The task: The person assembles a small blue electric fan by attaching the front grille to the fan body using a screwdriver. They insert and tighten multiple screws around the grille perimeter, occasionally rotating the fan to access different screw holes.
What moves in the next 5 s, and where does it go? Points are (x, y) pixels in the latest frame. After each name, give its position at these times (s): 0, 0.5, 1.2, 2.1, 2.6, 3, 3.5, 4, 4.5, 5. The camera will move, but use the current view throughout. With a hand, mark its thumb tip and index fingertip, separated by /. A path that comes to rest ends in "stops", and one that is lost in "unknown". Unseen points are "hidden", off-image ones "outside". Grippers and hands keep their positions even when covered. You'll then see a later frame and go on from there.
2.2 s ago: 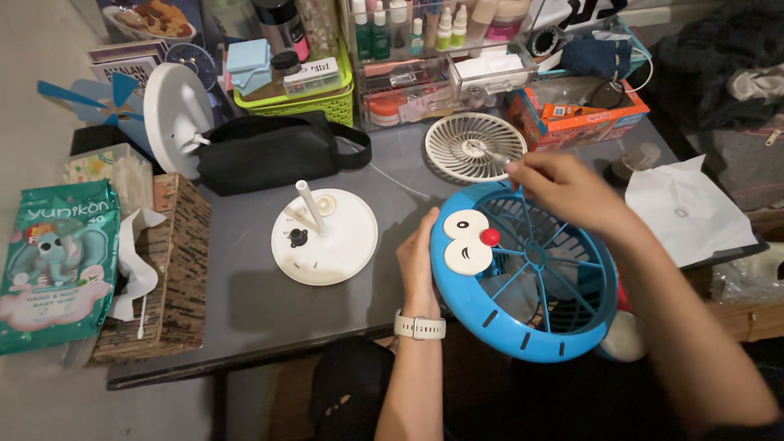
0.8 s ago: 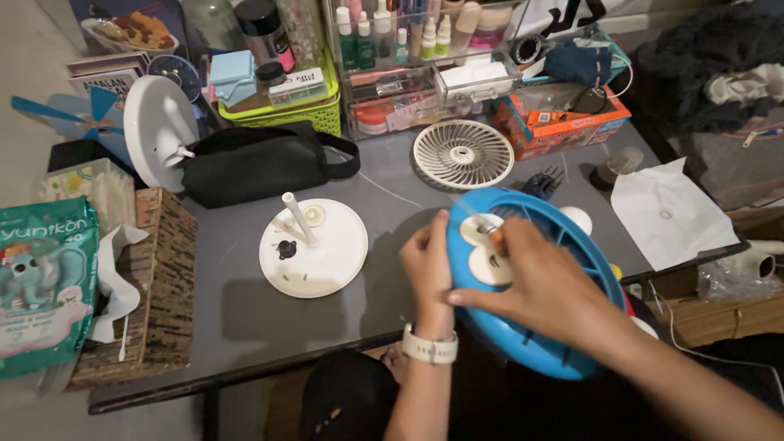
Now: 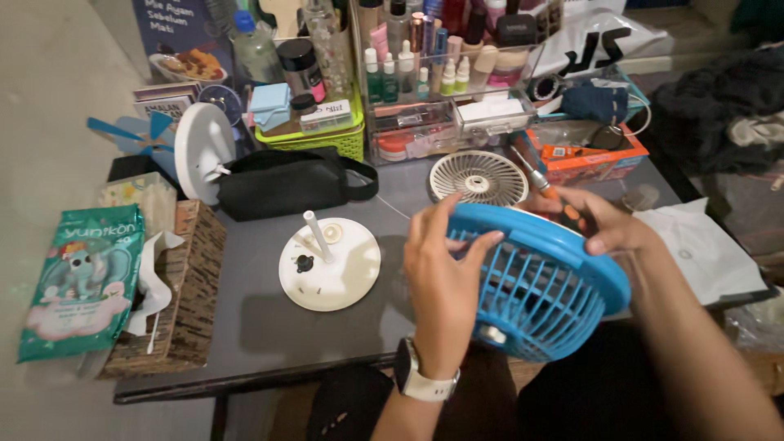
blue cartoon-face electric fan: (537, 279) (535, 245) (518, 244) (523, 243) (523, 242) (524, 243) stops
orange and black screwdriver: (551, 196) (569, 154) (617, 190) (537, 277) (533, 271) (533, 271) (531, 267) (532, 267) (555, 286) (548, 281)
thin metal screwdriver bit: (521, 159) (537, 120) (580, 165) (496, 242) (497, 237) (499, 240) (502, 238) (503, 239) (517, 261) (510, 245)
left hand: (500, 233)/(466, 201) (497, 218)/(494, 184) (470, 219)/(460, 196) (475, 223)/(467, 200) (476, 223)/(467, 200) (478, 225)/(470, 200) (484, 228)/(475, 205) stops
right hand: (593, 252)/(536, 209) (601, 205)/(562, 177) (623, 202)/(617, 212) (528, 285)/(543, 270) (523, 278)/(540, 262) (536, 280)/(549, 275) (525, 288)/(538, 270) (533, 293)/(538, 284) (557, 304)/(583, 302) (547, 298)/(564, 285)

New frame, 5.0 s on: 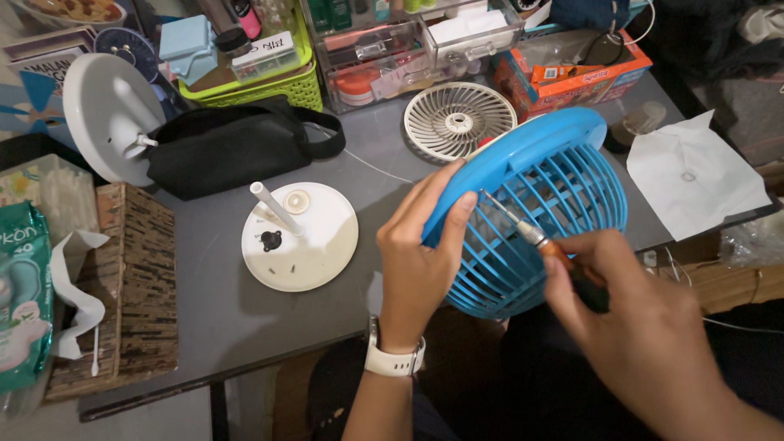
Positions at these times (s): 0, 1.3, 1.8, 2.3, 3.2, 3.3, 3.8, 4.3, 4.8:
blue cartoon-face electric fan: (527, 211) (531, 212) (532, 212) (531, 212) (529, 212) (530, 213) (530, 213) (529, 222) (530, 227)
orange and black screwdriver: (550, 249) (544, 248) (537, 246) (539, 242) (550, 255) (549, 251) (544, 255) (617, 208) (613, 208)
thin metal screwdriver bit: (501, 207) (500, 208) (499, 208) (499, 208) (502, 214) (500, 210) (500, 208) (587, 156) (587, 155)
left hand: (471, 194)/(456, 159) (474, 194)/(458, 160) (472, 194)/(459, 162) (470, 194)/(457, 164) (470, 194)/(457, 164) (472, 195)/(459, 164) (470, 194)/(458, 162) (478, 200)/(461, 167) (487, 216)/(468, 175)
right hand: (549, 270)/(571, 252) (539, 266)/(553, 255) (541, 276)/(541, 247) (545, 263)/(549, 231) (549, 275)/(552, 234) (546, 274)/(551, 229) (536, 261)/(547, 227) (619, 217)/(614, 209) (614, 215)/(611, 204)

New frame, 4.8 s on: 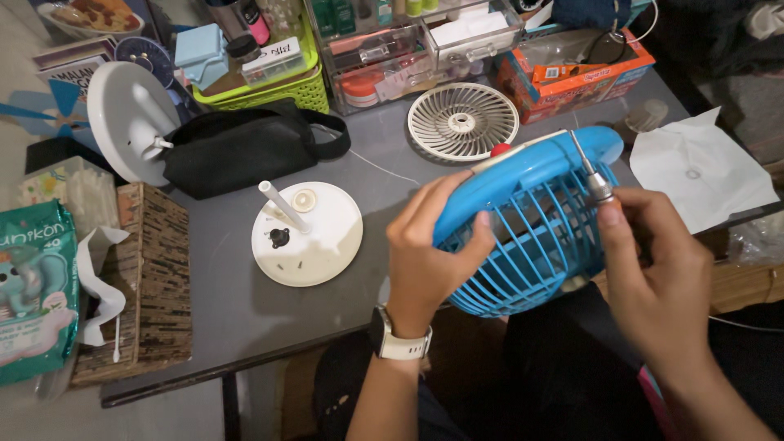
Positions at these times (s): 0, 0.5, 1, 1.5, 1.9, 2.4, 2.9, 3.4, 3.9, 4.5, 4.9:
blue cartoon-face electric fan: (524, 220) (527, 221) (515, 228) (510, 206) (541, 220) (517, 219) (508, 230) (498, 226) stops
orange and black screwdriver: (606, 202) (603, 204) (569, 158) (555, 89) (540, 78) (452, 126) (437, 149) (482, 199) hidden hidden hidden
thin metal screwdriver bit: (581, 152) (576, 154) hidden hidden hidden (422, 127) (403, 154) hidden hidden hidden hidden
left hand: (484, 210)/(465, 171) (493, 212)/(468, 173) (460, 202)/(455, 176) (416, 246)/(409, 216) (448, 247)/(446, 251) (446, 258)/(450, 267) (434, 262)/(427, 252) (436, 277)/(426, 256) (430, 276)/(430, 259) (434, 277)/(429, 267) (437, 279)/(434, 263)
right hand: (606, 209)/(605, 198) (602, 213)/(602, 199) (530, 194)/(571, 147) (510, 150)/(511, 104) (515, 134)/(523, 111) (449, 167)/(461, 148) (438, 186)/(446, 167) (476, 219)/(465, 205) (453, 259)/(423, 259) (459, 272)/(415, 263) (439, 275)/(432, 272)

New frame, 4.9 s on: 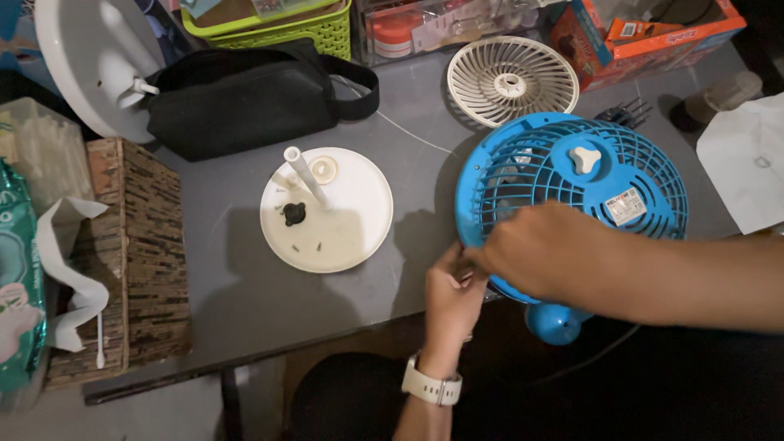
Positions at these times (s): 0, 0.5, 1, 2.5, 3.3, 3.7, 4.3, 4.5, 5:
orange and black screwdriver: hidden hidden hidden (537, 220) (527, 248) hidden hidden hidden hidden
left hand: (492, 264)/(486, 246) (488, 264)/(484, 243) (477, 273)/(474, 238) (498, 286)/(489, 264) (490, 270)/(494, 262) (490, 268)/(493, 258) (488, 270)/(492, 257) (487, 270)/(492, 259) (473, 278)/(490, 255)
right hand: (507, 263)/(495, 259) (522, 278)/(522, 259) (488, 283)/(487, 269) (555, 244)/(526, 212) (535, 281)/(506, 254) (516, 303)/(510, 268) (548, 274)/(536, 260) (540, 288)/(524, 280) (536, 287)/(524, 267)

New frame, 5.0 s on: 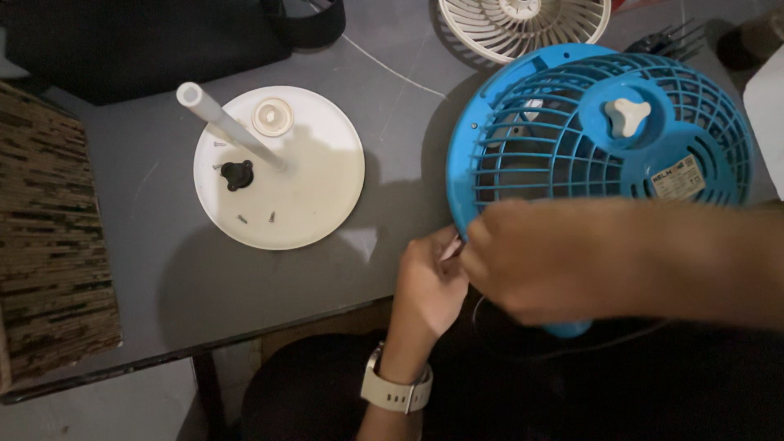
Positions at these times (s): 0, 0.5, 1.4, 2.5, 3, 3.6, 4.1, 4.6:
blue cartoon-face electric fan: (599, 172) (594, 171) (591, 166) (573, 156) stops
orange and black screwdriver: hidden hidden hidden (749, 177) outside outside outside outside
thin metal screwdriver bit: hidden hidden hidden (626, 177) (736, 267) outside outside outside
left hand: (462, 259)/(483, 231) (476, 250)/(480, 238) (474, 247)/(482, 235) (469, 228)/(450, 201) outside outside outside outside
right hand: (540, 276)/(527, 250) (541, 260)/(546, 247) (505, 269)/(495, 237) (709, 270)/(687, 249) (754, 289)/(702, 321) outside/(752, 306) outside outside

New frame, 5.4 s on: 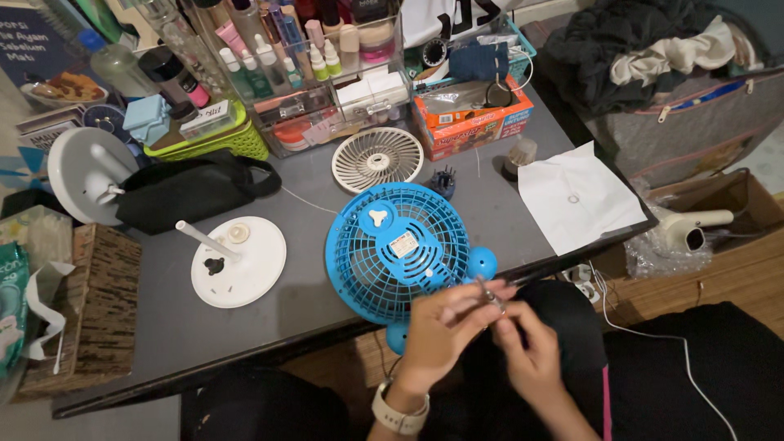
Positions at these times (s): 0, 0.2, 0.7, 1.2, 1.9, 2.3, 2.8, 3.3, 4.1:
orange and black screwdriver: (506, 314) (489, 306) (512, 250) (539, 173) (532, 194) (540, 194) (538, 200) stops
thin metal screwdriver bit: (484, 288) (474, 287) (501, 230) (474, 86) hidden hidden hidden hidden hidden
left hand: (500, 309)/(500, 287) (495, 302)/(493, 272) (490, 223)/(502, 209) (463, 79)/(462, 88) (437, 145)/(440, 146) (448, 146)/(442, 147) (435, 158)/(443, 161) (447, 174)/(447, 172) (446, 165)/(448, 159)
right hand: (500, 320)/(495, 318) (496, 325)/(490, 324) (524, 268)/(508, 277) (548, 168)/(533, 189) (538, 190)/(528, 207) (545, 190)/(534, 209) stops

